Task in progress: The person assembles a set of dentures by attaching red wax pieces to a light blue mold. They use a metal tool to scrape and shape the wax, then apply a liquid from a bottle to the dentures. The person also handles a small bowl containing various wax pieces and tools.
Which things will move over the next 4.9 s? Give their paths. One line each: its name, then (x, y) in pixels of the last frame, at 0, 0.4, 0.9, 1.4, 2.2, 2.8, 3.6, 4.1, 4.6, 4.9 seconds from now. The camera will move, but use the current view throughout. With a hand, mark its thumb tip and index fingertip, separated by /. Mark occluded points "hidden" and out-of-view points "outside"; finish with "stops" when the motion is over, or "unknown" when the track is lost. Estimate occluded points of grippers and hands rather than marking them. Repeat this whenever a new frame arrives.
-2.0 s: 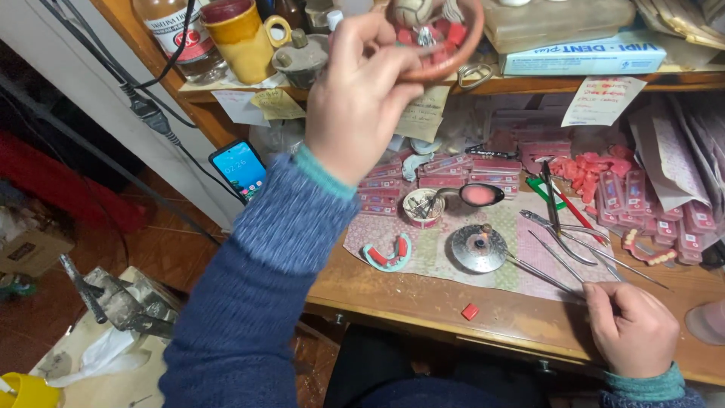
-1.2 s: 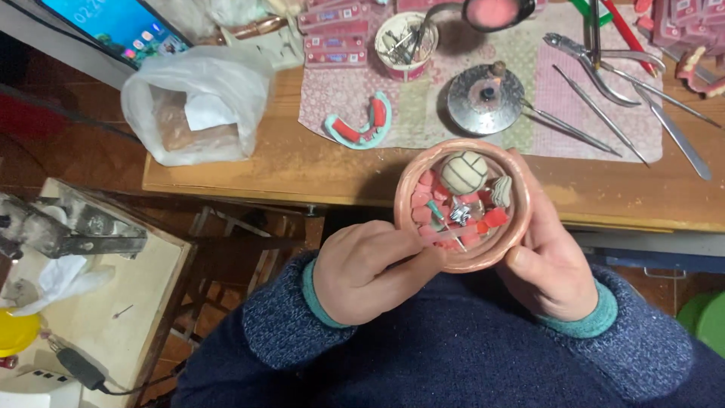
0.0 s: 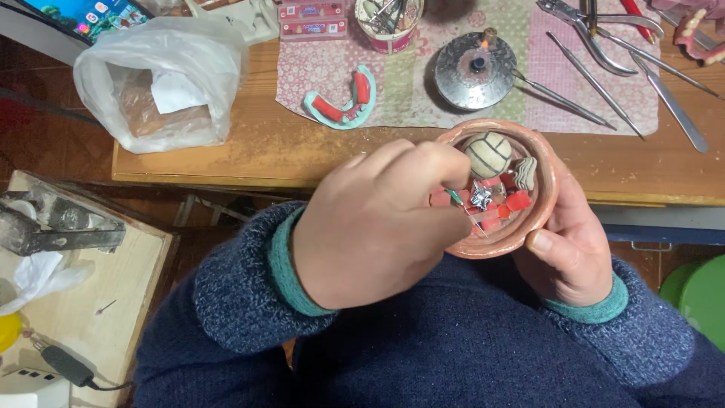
terracotta bowl of wax pieces: (494, 189) (485, 187) (480, 192) (474, 196) (468, 191) (452, 191) (446, 194) (441, 194) (445, 197) (452, 193)
small red wax piece: hidden hidden hidden hidden hidden hidden (350, 128) (359, 134) (381, 150) (355, 117)
cream ball with dark lines: (488, 154) (482, 154) (479, 159) (482, 166) (478, 158) (468, 160) (460, 163) (453, 163) (459, 165) (467, 161)
left hand: (444, 238)/(453, 230) (438, 211)/(430, 197) (422, 168)/(424, 162) (437, 183)/(440, 165) (432, 182)/(434, 178) (420, 192)/(420, 178) (347, 137)/(351, 119) (359, 142)/(351, 126) (379, 161)/(375, 141) (349, 126)/(351, 110)
right hand: (533, 238)/(522, 137) (527, 237)/(524, 137) (518, 237)/(522, 144) (505, 236)/(506, 143) (506, 230)/(497, 142) (492, 224)/(477, 145) (475, 229)/(470, 141) (473, 232)/(467, 143) (477, 231)/(469, 144) (485, 229)/(478, 143)

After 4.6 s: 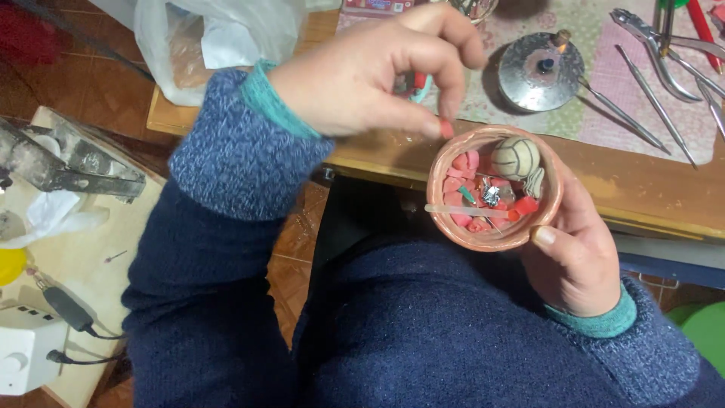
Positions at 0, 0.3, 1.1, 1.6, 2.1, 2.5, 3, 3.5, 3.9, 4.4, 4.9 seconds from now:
terracotta bowl of wax pieces: (494, 189) (501, 187) (501, 188) (499, 188) (500, 192) (500, 194) (495, 206) (500, 203) (506, 200) (495, 204) (493, 202)
small red wax piece: (445, 129) (407, 96) (401, 95) (399, 96) (445, 132) hidden hidden hidden hidden hidden hidden
left hand: (440, 141)/(441, 119) (399, 104)/(405, 87) (393, 102)/(396, 89) (393, 101)/(395, 88) (432, 139)/(424, 123) (460, 183)/(469, 180) (512, 175)/(539, 158) (490, 165)/(539, 132) (470, 189)/(522, 184) (520, 179)/(521, 163) (511, 175)/(519, 163)
right hand: (530, 227)/(524, 140) (535, 226)/(534, 140) (536, 229)/(534, 145) (535, 230)/(535, 145) (536, 232)/(537, 149) (531, 234)/(537, 152) (533, 238)/(533, 154) (540, 240)/(538, 155) (540, 241)/(541, 157) (513, 236)/(517, 160) (509, 237)/(520, 159)

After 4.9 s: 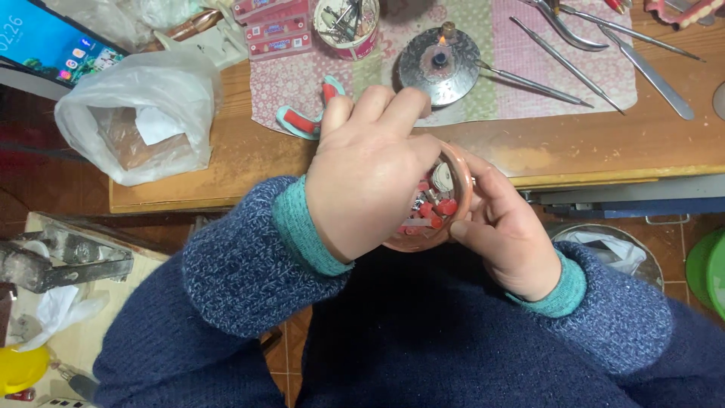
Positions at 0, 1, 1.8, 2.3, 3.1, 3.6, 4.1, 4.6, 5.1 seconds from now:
left hand: (423, 173)/(428, 159) (423, 165)/(430, 153) (426, 174)/(419, 163) (426, 154)/(429, 137) (440, 176)/(456, 170) (420, 191)/(423, 167) (431, 205)/(433, 183) (416, 214)/(431, 190) (423, 198)/(413, 188)
right hand: (451, 228)/(443, 150) (452, 227)/(446, 145) (449, 226)/(442, 151) (448, 226)/(441, 150) (465, 222)/(454, 148) (460, 225)/(452, 144) stops

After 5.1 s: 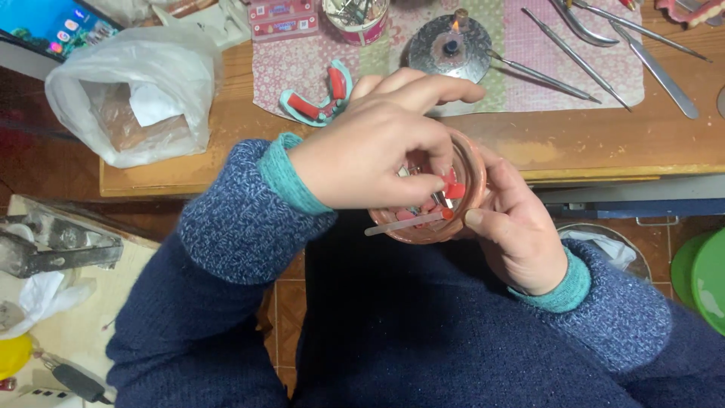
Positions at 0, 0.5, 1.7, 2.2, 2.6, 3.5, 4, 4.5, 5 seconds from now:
terracotta bowl of wax pieces: (433, 193) (435, 186) hidden outside hidden hidden hidden hidden hidden
small red wax piece: hidden (443, 169) outside outside outside (430, 143) (467, 140) (447, 108) (442, 113)
metal wax carving tool: (546, 78) (546, 78) (546, 78) (546, 78) (546, 78) (546, 78) (546, 78) (559, 70) (645, 107)
left hand: (436, 189)/(426, 178) (434, 173)/(428, 163) outside outside outside (418, 148)/(425, 120) (466, 145)/(466, 127) (449, 114)/(444, 96) (445, 125)/(446, 103)

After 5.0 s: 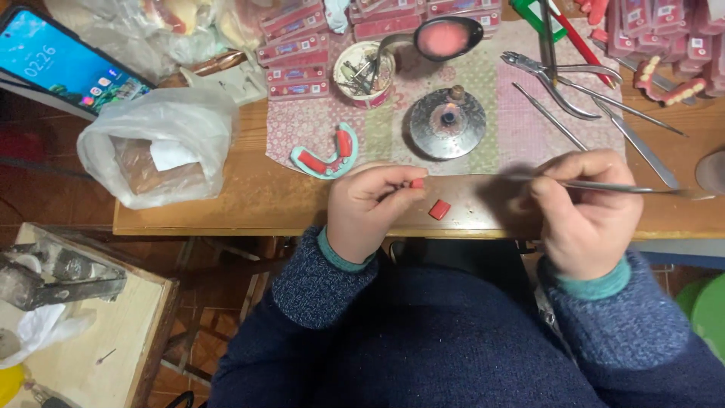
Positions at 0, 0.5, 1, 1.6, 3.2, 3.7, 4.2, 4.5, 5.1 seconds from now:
small red wax piece: (417, 182) (417, 197) (418, 205) (425, 199) (446, 93) (421, 143) (416, 155) (417, 162) (431, 195)
metal wax carving tool: (600, 187) (517, 215) (519, 221) (519, 213) (526, 119) (502, 141) (507, 144) (546, 112) (529, 131)
left hand: (419, 193)/(420, 174) (422, 209)/(423, 190) (422, 216)/(425, 197) (428, 211)/(431, 191) unknown
right hand: (533, 179)/(549, 184) (494, 215)/(492, 202) (482, 214)/(483, 210) (490, 210)/(491, 202) (495, 117)/(493, 103) (495, 137)/(480, 132) (540, 139)/(521, 141) (534, 128)/(552, 140) (448, 186)/(437, 194)

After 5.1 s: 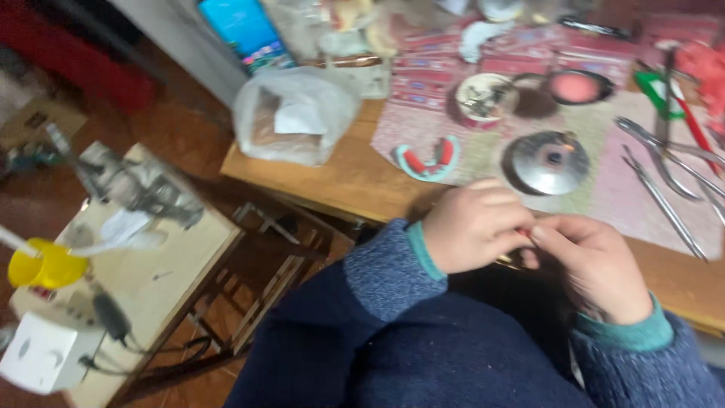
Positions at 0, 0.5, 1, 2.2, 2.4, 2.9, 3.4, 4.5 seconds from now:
small red wax piece: (526, 233) (532, 220) (531, 228) hidden hidden hidden hidden (597, 136)
left hand: (528, 239)/(524, 227) (527, 243)/(530, 193) (524, 240)/(530, 235) (515, 257)/(522, 248) (511, 253)/(519, 241) (508, 258)/(509, 250) (508, 263)/(510, 253) (445, 192)/(442, 145)
right hand: (538, 232)/(522, 237) (544, 221)/(529, 219) (538, 232)/(545, 216) (524, 252)/(516, 240) (519, 253)/(514, 234) (516, 255)/(510, 235) (516, 259)/(516, 237) (599, 144)/(617, 142)

